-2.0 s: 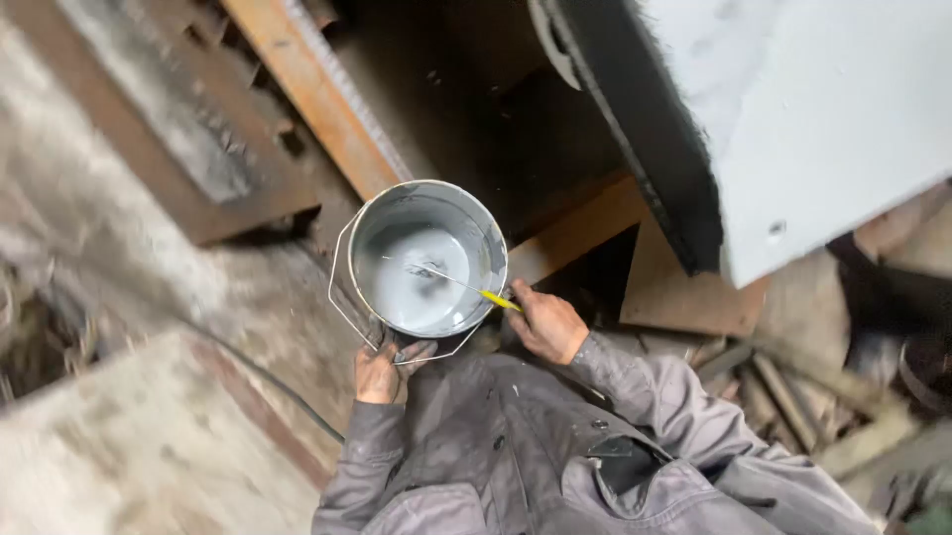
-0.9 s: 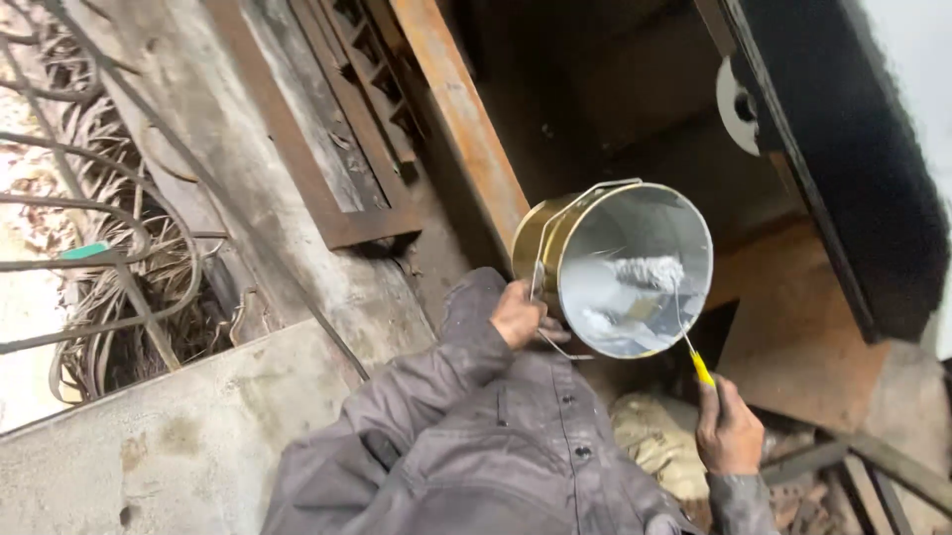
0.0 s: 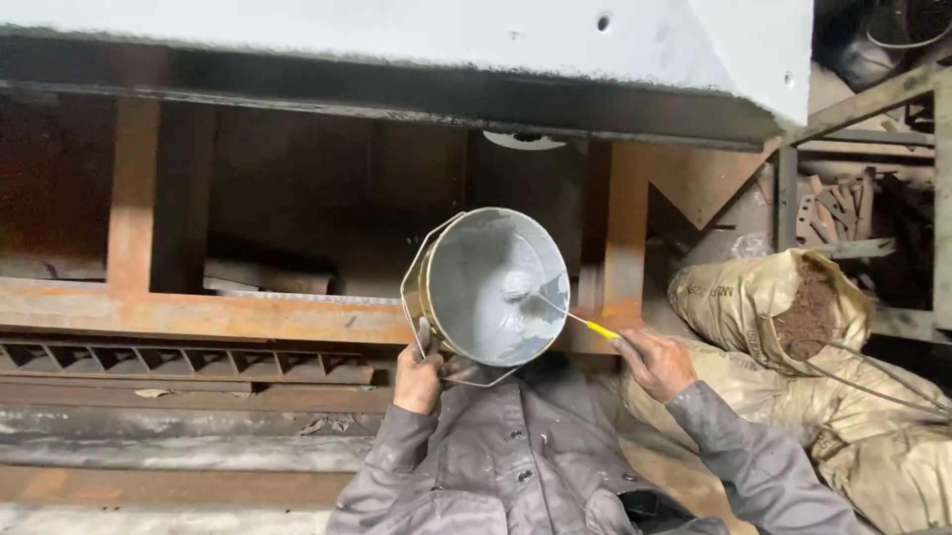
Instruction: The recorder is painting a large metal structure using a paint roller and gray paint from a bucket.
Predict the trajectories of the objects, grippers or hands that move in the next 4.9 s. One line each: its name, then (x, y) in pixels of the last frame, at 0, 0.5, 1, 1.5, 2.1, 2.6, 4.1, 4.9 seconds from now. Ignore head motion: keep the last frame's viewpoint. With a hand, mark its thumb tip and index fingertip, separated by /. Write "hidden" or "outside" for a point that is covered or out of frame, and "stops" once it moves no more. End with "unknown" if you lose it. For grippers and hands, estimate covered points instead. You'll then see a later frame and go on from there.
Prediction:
metal paint bucket: (492, 287) (489, 284) (529, 248) (489, 254) (375, 260) (411, 254) (447, 246) (286, 245)
paint roller with yellow handle: (565, 312) (565, 304) (666, 235) (694, 77) (262, 5) (677, 21) (728, 104) (113, 46)
left hand: (439, 362)/(441, 322) (432, 358)/(435, 313) (475, 325)/(471, 288) (452, 333)/(446, 309) (346, 337)/(342, 311) (381, 331)/(376, 307) (420, 323)/(415, 299) (233, 315)/(236, 292)
right hand: (617, 346)/(620, 336) (620, 331)/(622, 321) (755, 272)/(752, 233) (791, 121)/(771, 83) (363, 39)/(313, 10) (757, 89)/(742, 51) (821, 161)/(814, 126) (233, 86)/(167, 53)

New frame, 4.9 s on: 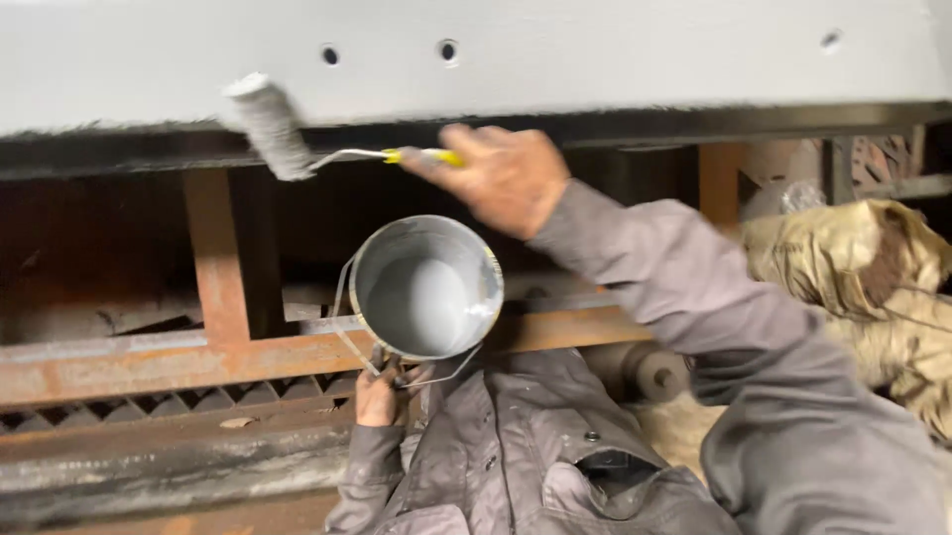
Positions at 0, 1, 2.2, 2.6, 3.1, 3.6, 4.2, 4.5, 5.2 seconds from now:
metal paint bucket: (425, 288) (479, 287) (467, 290) (456, 291) (456, 296) (414, 299) (343, 327) (327, 341) (304, 329)
paint roller with yellow handle: (347, 152) (699, 133) (746, 101) outside (738, 64) (347, 61) (293, 109) (367, 110) (426, 133)
left hand: (398, 369)/(386, 343) (460, 374)/(457, 344) (454, 375)/(444, 346) (447, 377)/(436, 345) (442, 381)/(439, 355) (409, 390)/(401, 362) (335, 417)/(326, 388) (317, 432)/(313, 402) (297, 414)/(298, 389)
right hand: (459, 170)/(404, 151) (797, 179)/(771, 153) (823, 150)/(811, 117) outside (831, 109)/(816, 69) (455, 105)/(418, 69) (403, 144)/(366, 114) (483, 173)/(430, 126) (539, 193)/(474, 162)

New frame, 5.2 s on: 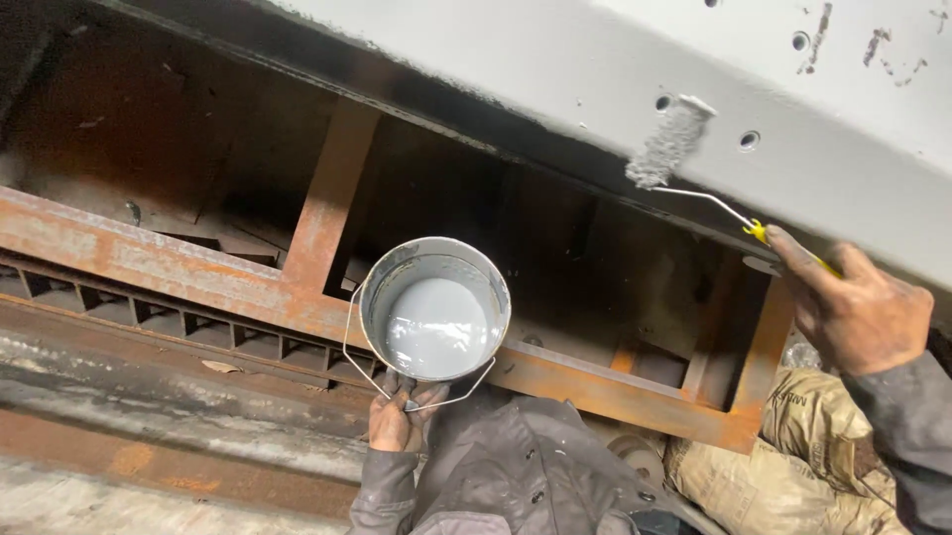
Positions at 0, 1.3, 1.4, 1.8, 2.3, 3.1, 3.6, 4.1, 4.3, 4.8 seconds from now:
metal paint bucket: (436, 309) (399, 304) (395, 306) (399, 307) (476, 324) (554, 340) (490, 339) (311, 314) (215, 285) outside
paint roller with yellow handle: (711, 196) (573, 60) (427, 0) (487, 37) (768, 304) (579, 371) (493, 374) (327, 329) (212, 301) outside
left hand: (405, 388)/(405, 364) (373, 388)/(369, 361) (372, 391)/(366, 364) (380, 393)/(372, 366) (465, 408)/(457, 379) (553, 428)/(528, 388) (486, 443)/(463, 404) (274, 418)/(261, 370) (152, 398)/(154, 354) outside
right hand: (798, 282)/(767, 238) (651, 140)/(634, 96) (511, 65)/(489, 27) (572, 93)/(552, 59) (864, 379)/(850, 350) (620, 368)/(590, 359) (529, 370)/(518, 359) (390, 339)/(373, 317) (271, 321)/(254, 295) (22, 337)/(32, 303)

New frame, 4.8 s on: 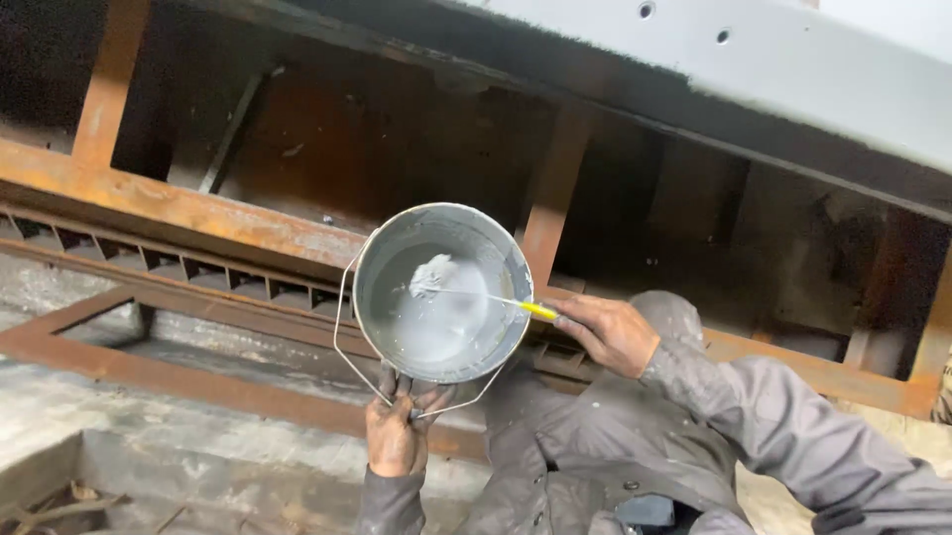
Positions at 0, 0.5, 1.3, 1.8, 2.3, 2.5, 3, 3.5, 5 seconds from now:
metal paint bucket: (443, 293) (447, 260) (476, 218) (446, 263) (455, 261) (456, 266) (430, 272) (419, 257) (430, 171)
paint roller with yellow handle: (491, 297) (501, 276) (764, 102) outside (747, 91) (801, 121) (526, 21) (848, 93) outside
left hand: (412, 398)/(396, 359) (423, 363)/(413, 325) (454, 303)/(446, 278) (439, 347)/(428, 330) (444, 340)/(435, 322) (445, 343)/(438, 324) (426, 356)/(416, 338) (411, 329)/(402, 312) (422, 242)/(415, 245)
right hand: (562, 330)/(553, 307) (574, 291)/(556, 266) (842, 170)/(819, 135) (558, 6)/outside (844, 169)/(808, 122) (874, 191)/(851, 152) (622, 75)/(581, 41) (926, 153)/(912, 126) outside

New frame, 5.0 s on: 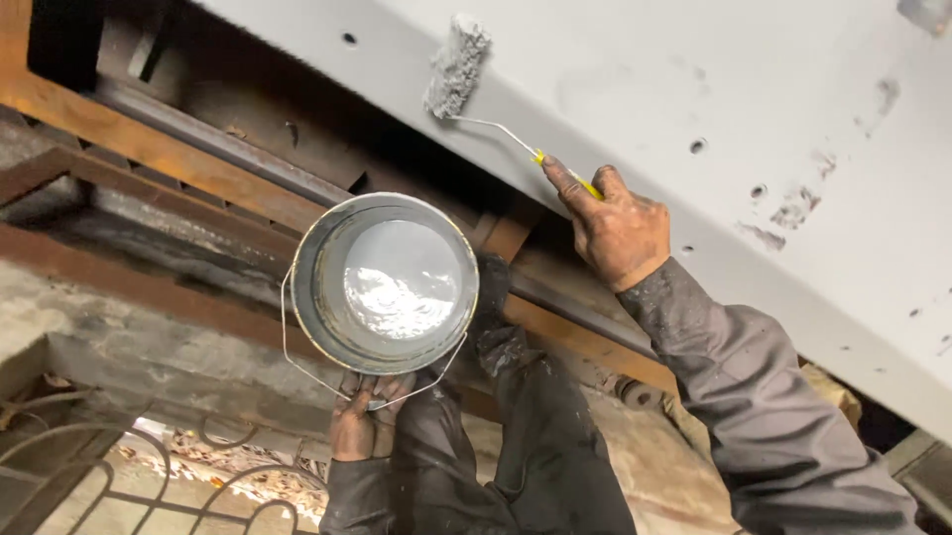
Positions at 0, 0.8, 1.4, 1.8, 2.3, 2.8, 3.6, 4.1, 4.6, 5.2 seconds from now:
metal paint bucket: (385, 284) (344, 303) (427, 315) (415, 319) (431, 325) (480, 331) (402, 284) (285, 254) (266, 246) (292, 241)
paint roller with yellow handle: (498, 126) (690, 275) (777, 312) (768, 302) (752, 386) (544, 374) (373, 311) (349, 283) (309, 290) (362, 264)
left hand: (364, 385)/(361, 356) (331, 397)/(333, 372) (392, 417)/(391, 382) (400, 420)/(399, 382) (397, 421)/(399, 380) (436, 425)/(423, 383) (381, 392)/(369, 356) (274, 375)/(255, 327) (249, 362)/(235, 326) (273, 362)/(260, 313)
right hand: (570, 202)/(546, 163) (731, 347)/(740, 317) (813, 382)/(815, 349) (792, 378)/(803, 348) (758, 463)/(782, 444) (622, 429)/(597, 392) (422, 325)/(417, 301) (411, 300)/(413, 276) (377, 309)/(368, 280) (424, 302)/(421, 279)

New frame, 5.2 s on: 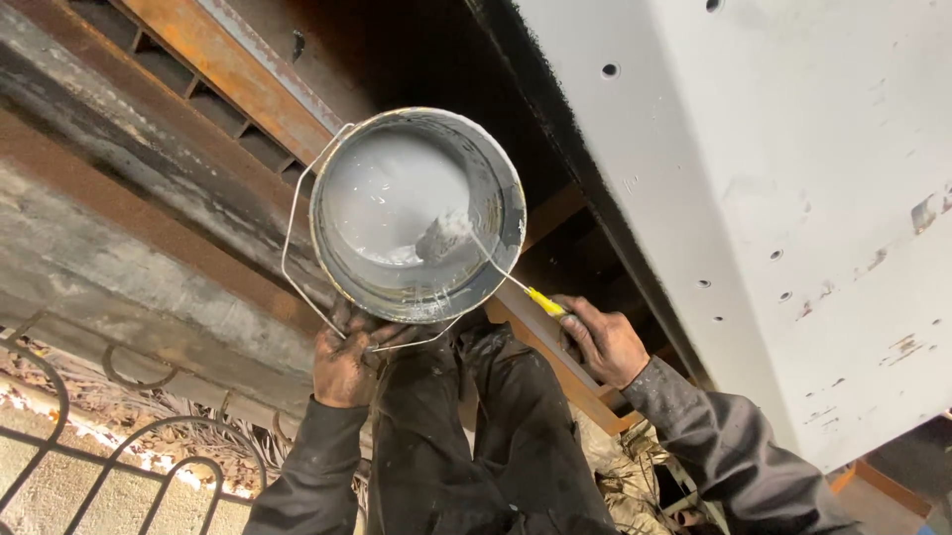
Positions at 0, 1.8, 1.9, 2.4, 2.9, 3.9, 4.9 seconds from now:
metal paint bucket: (418, 215) (223, 98) (212, 98) (240, 144) (140, 37) outside outside
paint roller with yellow handle: (494, 265) hidden outside (657, 207) outside outside outside
left hand: (371, 338)/(355, 279) (189, 244)/(180, 197) (183, 246)/(175, 205) (215, 285)/(217, 248) (79, 174)/(102, 149) (48, 136)/(52, 91) outside
right hand: (562, 321)/(554, 296) outside outside (661, 281)/(673, 272) outside outside outside

